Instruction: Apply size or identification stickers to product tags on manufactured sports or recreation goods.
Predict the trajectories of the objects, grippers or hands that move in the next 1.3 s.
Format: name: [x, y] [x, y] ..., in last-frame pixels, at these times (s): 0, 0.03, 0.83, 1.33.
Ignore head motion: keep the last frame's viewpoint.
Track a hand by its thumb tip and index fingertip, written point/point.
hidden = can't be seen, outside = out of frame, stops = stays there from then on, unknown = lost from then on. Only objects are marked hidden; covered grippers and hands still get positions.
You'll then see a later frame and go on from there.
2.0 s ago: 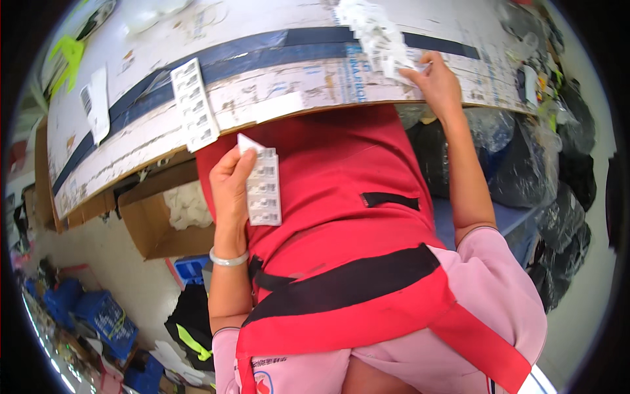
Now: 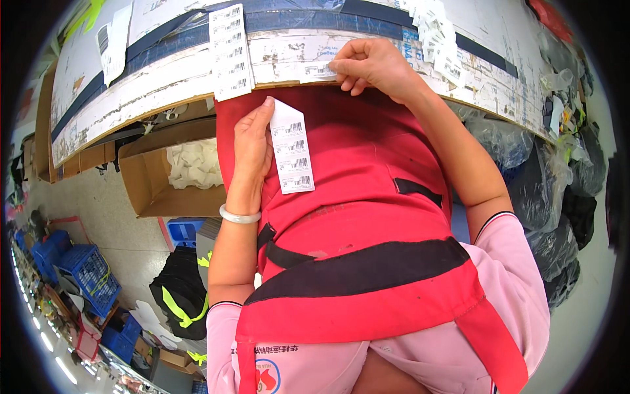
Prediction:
small white barcode tag: [317, 70] [317, 70] [316, 72] [444, 66]
right hand: [333, 64]/[336, 68] [332, 64]/[336, 69] [329, 66]/[334, 70] [452, 62]/[454, 69]

